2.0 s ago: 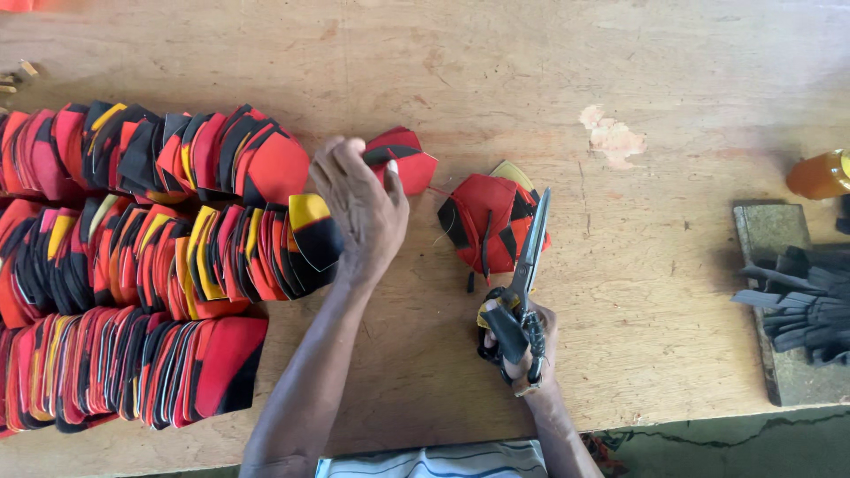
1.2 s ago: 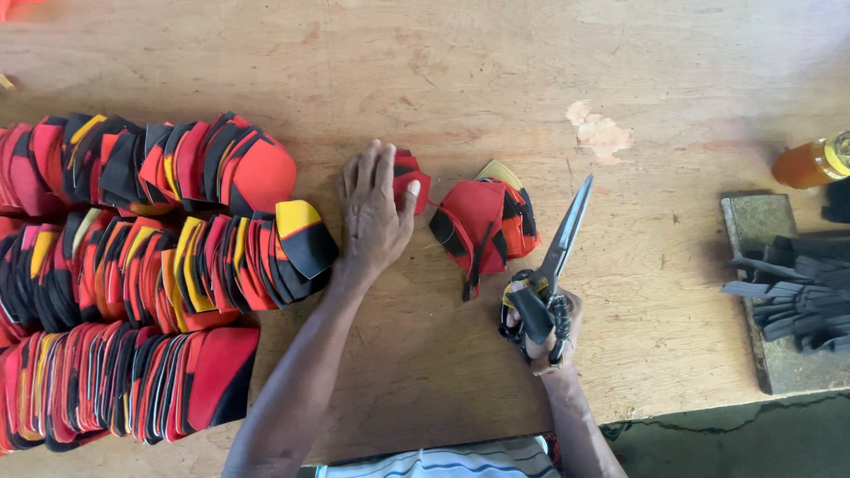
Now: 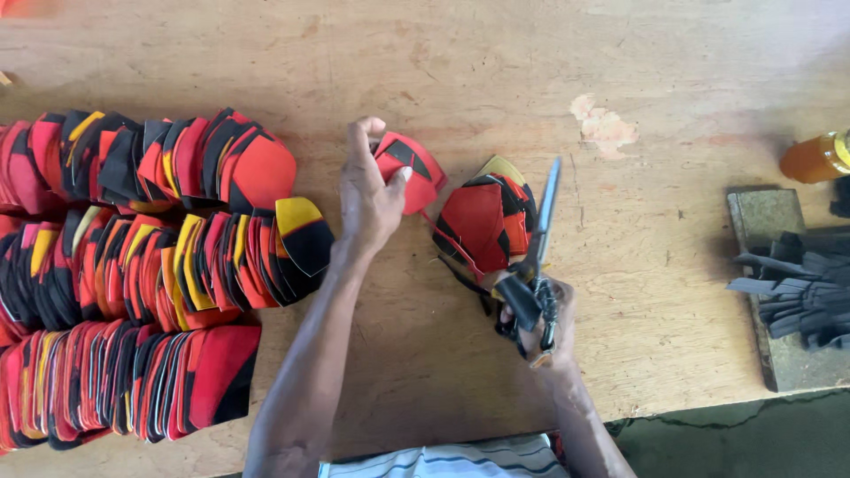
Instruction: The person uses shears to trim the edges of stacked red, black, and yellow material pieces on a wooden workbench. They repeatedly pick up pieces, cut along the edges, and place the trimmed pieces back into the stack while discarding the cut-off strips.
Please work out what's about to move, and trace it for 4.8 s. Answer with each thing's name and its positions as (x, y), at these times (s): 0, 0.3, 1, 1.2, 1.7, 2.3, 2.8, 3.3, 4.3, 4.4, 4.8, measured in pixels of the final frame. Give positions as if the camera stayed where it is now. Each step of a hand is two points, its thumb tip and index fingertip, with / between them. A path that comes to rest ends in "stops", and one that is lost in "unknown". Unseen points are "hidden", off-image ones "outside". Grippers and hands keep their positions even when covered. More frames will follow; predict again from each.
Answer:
large shears with wrapped black handles: (534, 272) (465, 292) (546, 293) (544, 293) (543, 292) (547, 291) (548, 291) (549, 288) (546, 290) (545, 291) (550, 299)
small stack of red leather pieces: (408, 171) (420, 203) (374, 198) (374, 198) (374, 198) (413, 244) (393, 228) (420, 120) stops
thin red offcut strip: (444, 236) (478, 286) stops
left hand: (410, 167)/(381, 123) (421, 218)/(420, 185) (449, 243)/(439, 179) (480, 258)/(449, 179) (422, 209)/(393, 161) (412, 244)/(397, 218) (378, 207)/(364, 201) (432, 131)/(404, 96) (483, 256)/(457, 211) (487, 243)/(466, 203) (476, 209)/(468, 196)
right hand: (516, 284)/(508, 285) (477, 326)/(467, 302) (521, 303)/(517, 321) (519, 304)/(516, 318) (517, 304)/(513, 313) (530, 309)/(519, 320) (533, 309)/(522, 312) (529, 300)/(519, 302) (523, 302)/(517, 309) (515, 308)/(516, 317) (530, 321)/(533, 330)

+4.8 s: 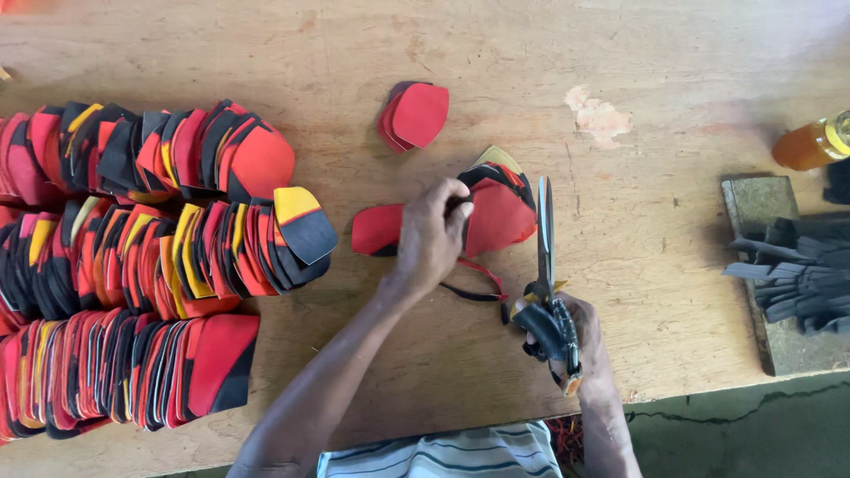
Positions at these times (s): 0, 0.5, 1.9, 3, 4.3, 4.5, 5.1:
large shears with wrapped black handles: (547, 289) (551, 290) (510, 260) (509, 263) (504, 249) (503, 249) (513, 256)
red leather piece with textured black end: (494, 219) (503, 235) (461, 164) (461, 167) (463, 171) (462, 170) (471, 159)
left hand: (473, 201)/(464, 188) (499, 238)/(484, 220) (494, 179)/(483, 156) (490, 182)/(486, 164) (489, 180)/(490, 167) (487, 179)/(488, 163) (496, 172)/(493, 161)
right hand: (528, 312)/(531, 321) (536, 315)/(531, 318) (481, 281)/(486, 269) (481, 271)/(482, 271) (475, 265)/(481, 261) (476, 261)/(477, 261) (485, 265)/(486, 267)

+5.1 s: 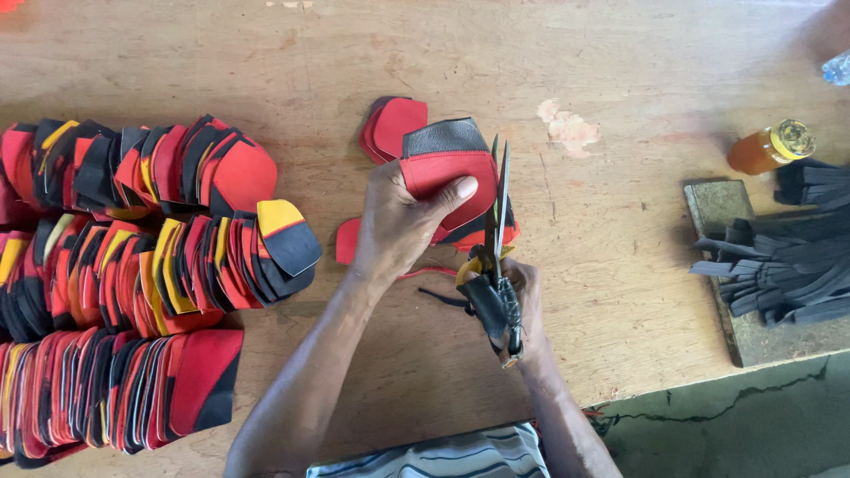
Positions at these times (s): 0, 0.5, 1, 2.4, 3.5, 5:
large shears with wrapped black handles: (493, 263) (486, 270) (486, 266) (486, 269) (494, 265) (488, 288)
red leather piece with textured black end: (449, 170) (442, 179) (442, 185) (443, 199) (450, 210) (430, 223)
left hand: (473, 182)/(470, 172) (468, 177)/(460, 158) (468, 181)/(469, 161) (460, 182)/(463, 170) (475, 195)/(479, 190) (464, 229)/(470, 215)
right hand: (466, 272)/(467, 275) (462, 282)/(459, 285) (461, 279)/(461, 280) (459, 282)/(461, 278) (468, 277)/(470, 286) (472, 300)/(476, 316)

